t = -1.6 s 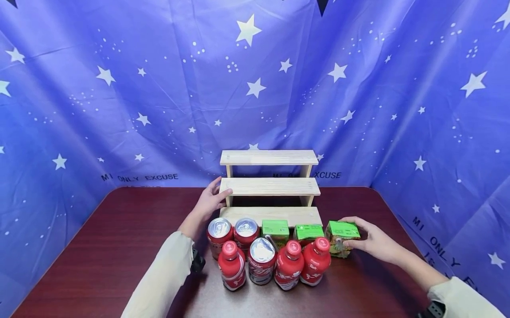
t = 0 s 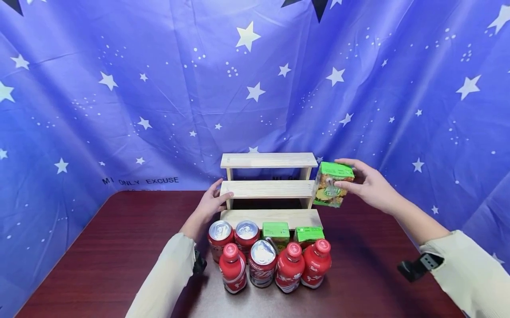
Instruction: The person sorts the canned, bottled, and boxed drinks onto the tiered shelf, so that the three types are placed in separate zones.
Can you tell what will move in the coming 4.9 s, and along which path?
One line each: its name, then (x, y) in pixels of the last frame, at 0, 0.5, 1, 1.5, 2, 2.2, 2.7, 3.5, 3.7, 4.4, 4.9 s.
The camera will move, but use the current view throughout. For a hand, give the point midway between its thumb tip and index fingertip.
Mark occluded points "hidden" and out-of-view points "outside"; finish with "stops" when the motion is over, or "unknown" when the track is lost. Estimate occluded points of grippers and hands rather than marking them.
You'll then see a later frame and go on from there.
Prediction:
green pineapple juice box: (332, 185) (307, 162) (282, 147) (265, 147) (255, 145) (252, 146) (248, 147) stops
right hand: (340, 172) (313, 147) (287, 132) (269, 132) (259, 132) (256, 132) (253, 133) (252, 131) (252, 132) (257, 128) (265, 131)

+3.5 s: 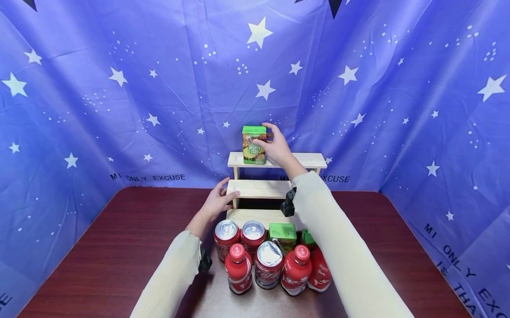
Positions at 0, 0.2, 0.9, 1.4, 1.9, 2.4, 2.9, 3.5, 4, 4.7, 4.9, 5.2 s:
green juice box with red fruit: (307, 238) (307, 238) (307, 238) (307, 238) (307, 238) (307, 238) (307, 238) (307, 238) (307, 238) (307, 238) (307, 238) (320, 242)
right hand: (261, 130) (261, 131) (267, 127) (275, 131) (279, 145) (283, 162) (294, 181) (314, 208) (326, 224) (329, 239) stops

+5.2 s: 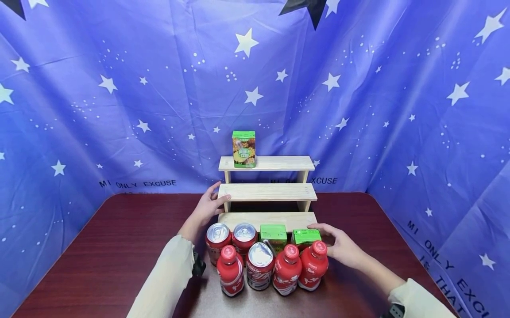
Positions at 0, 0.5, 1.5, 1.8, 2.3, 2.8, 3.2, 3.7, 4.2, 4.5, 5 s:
green juice box with red fruit: (306, 238) (311, 237) (332, 210) (330, 192) (322, 176) (309, 164) (298, 156) (287, 150) (280, 149) (276, 150) (272, 149)
right hand: (315, 240) (320, 237) (346, 200) (345, 182) (335, 163) (321, 150) (309, 142) (298, 135) (290, 136) (285, 136) (280, 134)

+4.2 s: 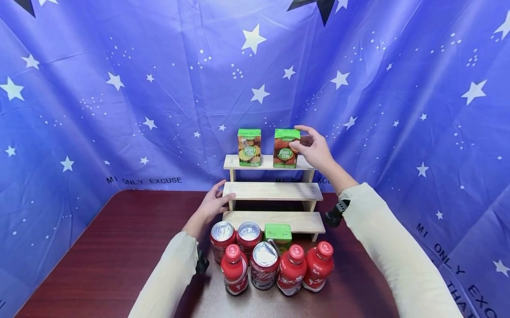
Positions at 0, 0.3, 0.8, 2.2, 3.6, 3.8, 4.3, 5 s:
green juice box with red fruit: (286, 148) (282, 149) (278, 148) stops
right hand: (297, 134) (291, 135) (286, 133) (282, 132) (294, 167) (295, 176) (293, 207) (289, 233)

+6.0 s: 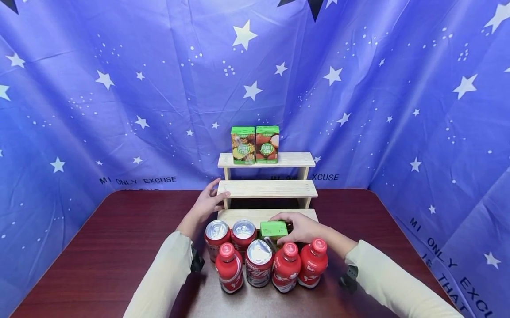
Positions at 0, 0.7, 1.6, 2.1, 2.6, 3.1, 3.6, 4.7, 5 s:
green drink box with yellow flowers: (274, 233) (280, 232) (291, 218) (301, 204) (309, 187) (312, 174) (312, 163) (306, 152) (305, 150)
right hand: (276, 235) (283, 229) (297, 211) (308, 197) (318, 178) (320, 164) (321, 153) (315, 141) (312, 139)

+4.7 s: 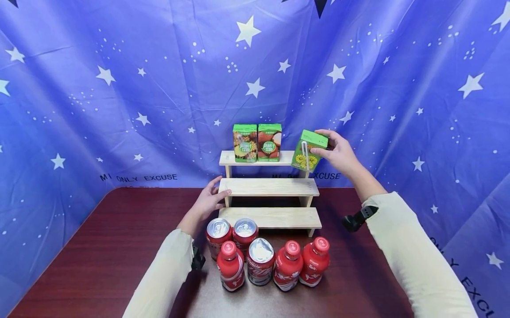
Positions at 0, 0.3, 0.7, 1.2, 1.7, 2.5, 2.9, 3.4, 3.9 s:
green drink box with yellow flowers: (309, 151) (307, 149) (304, 147) (296, 146) (294, 146) stops
right hand: (318, 140) (315, 138) (313, 136) (302, 135) (303, 134) unknown

